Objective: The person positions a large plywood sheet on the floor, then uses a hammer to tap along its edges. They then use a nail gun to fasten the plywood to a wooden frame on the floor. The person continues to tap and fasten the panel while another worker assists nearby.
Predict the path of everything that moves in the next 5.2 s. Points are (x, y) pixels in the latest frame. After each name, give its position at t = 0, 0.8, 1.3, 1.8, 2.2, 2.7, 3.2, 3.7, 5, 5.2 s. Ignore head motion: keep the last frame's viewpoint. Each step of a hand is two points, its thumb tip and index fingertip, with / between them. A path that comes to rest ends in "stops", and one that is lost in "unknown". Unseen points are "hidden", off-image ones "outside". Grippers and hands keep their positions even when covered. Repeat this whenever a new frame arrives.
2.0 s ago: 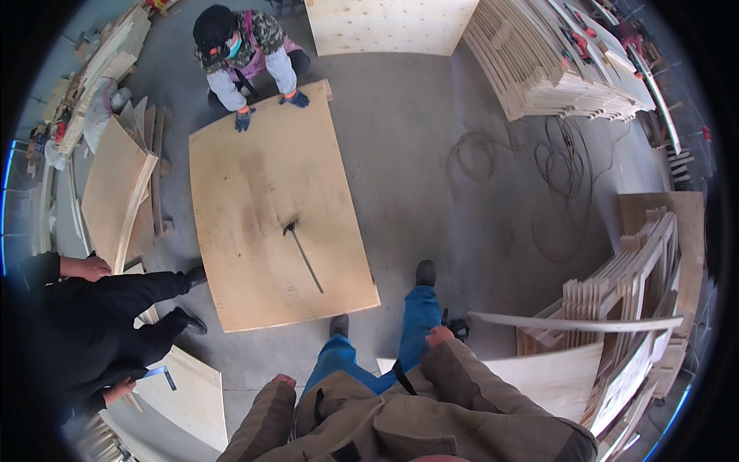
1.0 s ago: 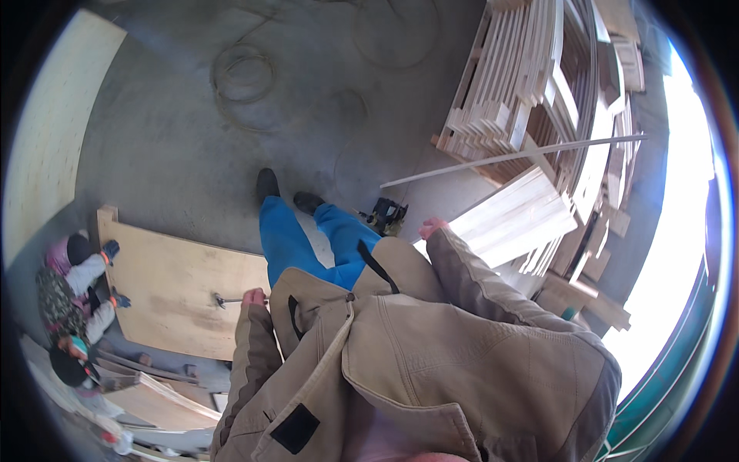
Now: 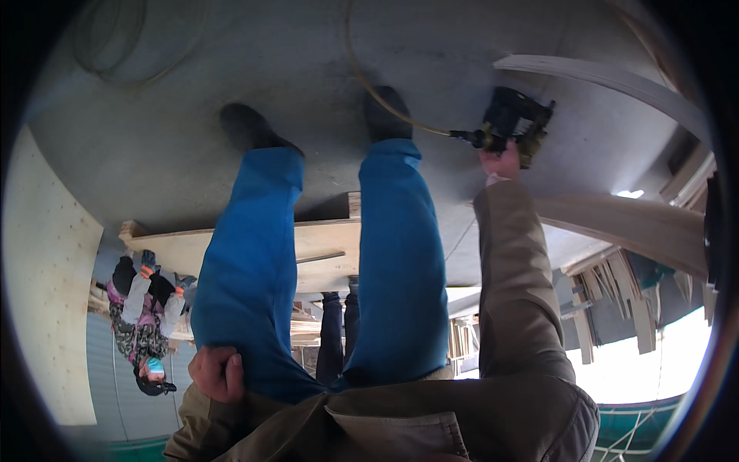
yellow and black pneumatic nail gun: (515, 125) (394, 164) hidden (128, 317) (223, 328) (322, 294) (345, 253) (341, 253) (332, 266) (339, 281)
left hand: (232, 356)/(232, 354) (274, 334)/(275, 326) (324, 312)/(327, 307) (477, 323)/(484, 316) (437, 341)/(442, 326) (476, 336)/(481, 325) (484, 335)/(487, 332) (487, 337)/(487, 337) (470, 333)/(471, 332) (450, 350)/(451, 345)
right hand: (507, 139)/(500, 137) (406, 220)/(437, 190) unknown

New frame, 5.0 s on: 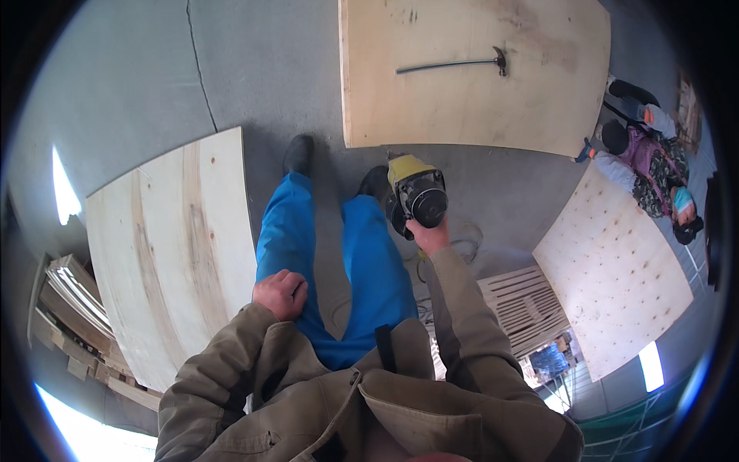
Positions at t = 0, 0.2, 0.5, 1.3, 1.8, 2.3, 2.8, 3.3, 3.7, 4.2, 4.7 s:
yellow and black pneumatic nail gun: (416, 194) (421, 195) (413, 148) (391, 134) (401, 93) (392, 69) (398, 22) (397, 2) outside outside outside
left hand: (304, 285)/(301, 283) (316, 282)/(312, 275) (364, 220)/(357, 213) (356, 194)/(346, 191) (356, 182)/(348, 179) (360, 174)/(352, 172) (363, 161)/(357, 159) (367, 153)/(361, 150) (372, 146)/(364, 144) (374, 134)/(366, 132) (378, 132)/(372, 131)
right hand: (410, 218)/(414, 206) (415, 221)/(420, 208) (403, 181)/(411, 167) (379, 159)/(395, 148) (387, 123)/(395, 113) (383, 92)/(386, 86) (387, 44)/(391, 41) (388, 22)/(388, 17) outside outside outside

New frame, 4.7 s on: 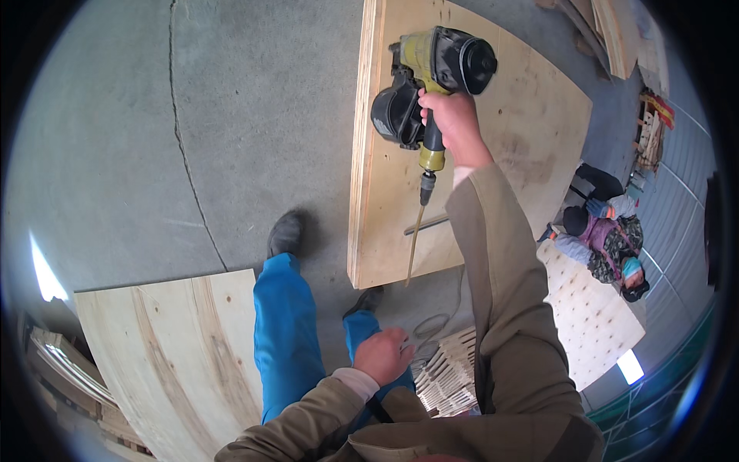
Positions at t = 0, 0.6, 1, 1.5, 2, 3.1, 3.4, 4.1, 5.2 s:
yellow and black pneumatic nail gun: (431, 83) (443, 35) (440, 19) (445, 103) (414, 259) (352, 301) (340, 297) (333, 286) (328, 281)
metal claw hammer: (436, 222) (436, 222) (436, 222) (436, 222) (436, 222) (436, 222) (456, 221) (445, 85) (419, 53)
left hand: (412, 347)/(405, 340) (417, 347)/(409, 340) (426, 350)/(417, 343) (426, 347)/(418, 339) (415, 356)/(408, 349) (348, 308)/(349, 310) (344, 305)/(340, 303) (343, 298)/(338, 302) (340, 293)/(336, 297)
right hand: (426, 98)/(425, 91) (437, 46)/(439, 41) (431, 21)/(433, 18) (442, 133)/(440, 111) (412, 286)/(412, 287) (435, 198)/(441, 208) (445, 206)/(443, 211) (419, 99)/(412, 114) (409, 63)/(402, 80)

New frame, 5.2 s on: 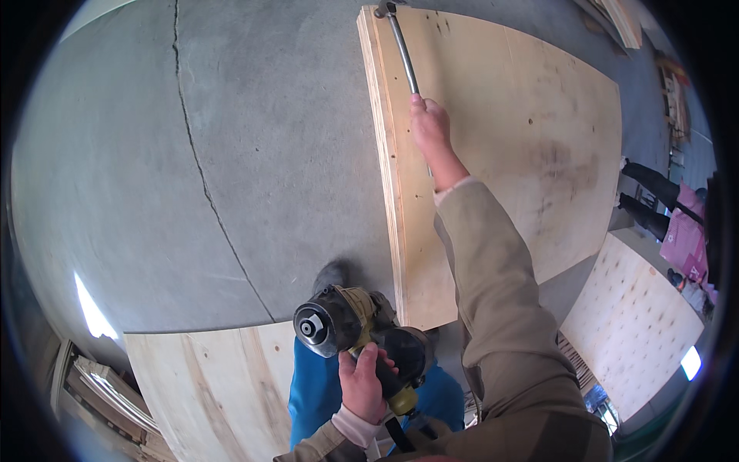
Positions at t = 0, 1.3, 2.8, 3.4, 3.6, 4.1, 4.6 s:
yellow and black pneumatic nail gun: (360, 334) (367, 332) (409, 370) (421, 384) (427, 386) (441, 397) (507, 417)
metal claw hammer: (411, 79) (435, 70) (448, 384) (432, 372) (423, 367) (447, 368) (447, 368)
left hand: (373, 346)/(370, 349) (380, 349)/(378, 350) (413, 375)/(405, 370) (423, 390)/(415, 385) (429, 393)/(421, 388) (448, 403)/(438, 398) (487, 433)/(489, 421)
right hand: (416, 90)/(415, 110) (432, 90)/(424, 108) (439, 397)/(440, 400) (420, 387)/(417, 389) (407, 386)/(406, 389) (467, 397)/(468, 391) (506, 441)/(500, 422)

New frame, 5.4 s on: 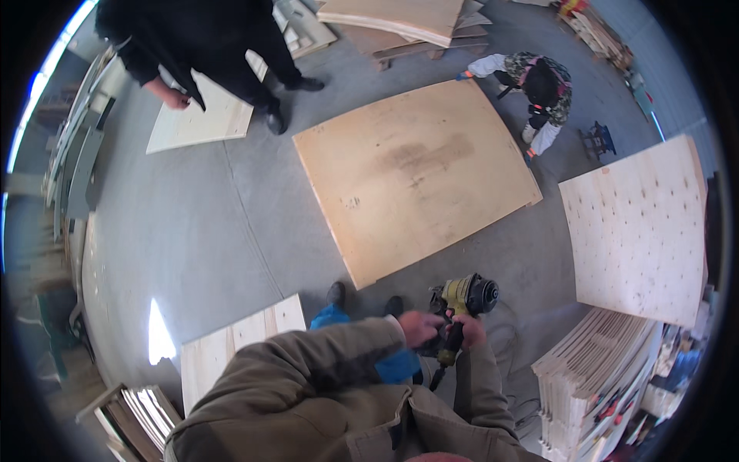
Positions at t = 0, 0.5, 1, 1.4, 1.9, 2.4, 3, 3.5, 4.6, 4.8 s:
yellow and black pneumatic nail gun: (462, 306) (469, 344) (461, 347) (428, 314) (403, 312) (376, 288) (391, 287) (421, 280) (458, 223) (469, 225)
metal claw hammer: (425, 335) (425, 335) (425, 335) (425, 335) (425, 335) (425, 335) (423, 347) (474, 408) (543, 377) (557, 356)
left hand: (429, 330)/(437, 317) (252, 342)/(249, 341) (289, 349)/(286, 350) (412, 326)/(409, 329) (395, 309)/(402, 321) (372, 279)/(372, 284) (387, 285)/(387, 288) (418, 279)/(414, 284) (460, 213)/(459, 225) (468, 216)/(468, 228)
right hand: (456, 317)/(452, 310) (462, 355)/(464, 353) (456, 362)/(457, 361) (429, 325)/(433, 317) (412, 333)/(422, 321) (423, 361)/(425, 363) (417, 348)/(421, 351) (454, 412)/(456, 413) (521, 403)/(518, 413) (541, 377)/(540, 384)

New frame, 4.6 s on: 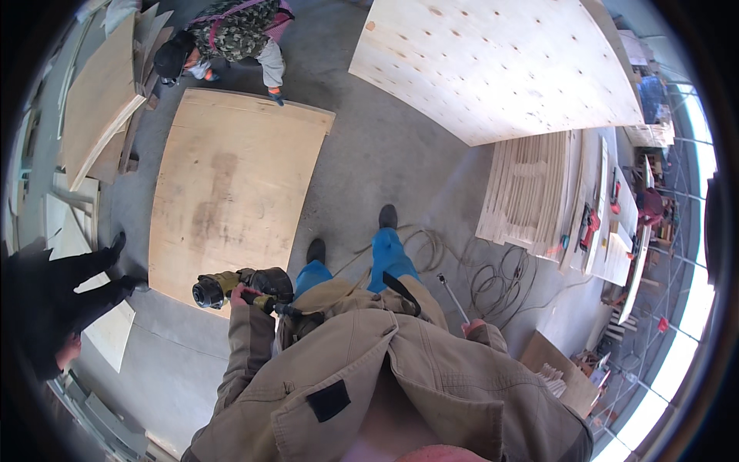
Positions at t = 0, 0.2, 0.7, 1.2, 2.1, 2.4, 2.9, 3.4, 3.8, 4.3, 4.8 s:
yellow and black pneumatic nail gun: (244, 290) (248, 288) (284, 267) (305, 243) (320, 241) (325, 247) (323, 246) (318, 242) (319, 242) (321, 245) (316, 239)
metal claw hammer: (455, 301) (460, 266) (411, 109) (364, 84) (316, 78) (306, 69) (290, 59) (279, 80) (266, 92) (264, 94) (283, 77)
left hand: (237, 282)/(246, 289) (240, 284)/(250, 290) (274, 268)/(284, 271) (301, 248)/(306, 248) (315, 253)/(323, 249) (322, 261)/(328, 256) (320, 260)/(325, 254) (315, 255)/(321, 249) (313, 255)/(322, 249) (318, 260)/(324, 252) (310, 255)/(318, 249)
right hand: (461, 324)/(468, 329) (466, 283)/(473, 285) (439, 139)/(445, 141) (380, 100)/(381, 96) (328, 86)/(327, 85) (317, 76)/(316, 75) (296, 68)/(300, 63) (288, 84)/(290, 81) (276, 95)/(277, 92) (274, 96)/(275, 93) (288, 80)/(290, 78)

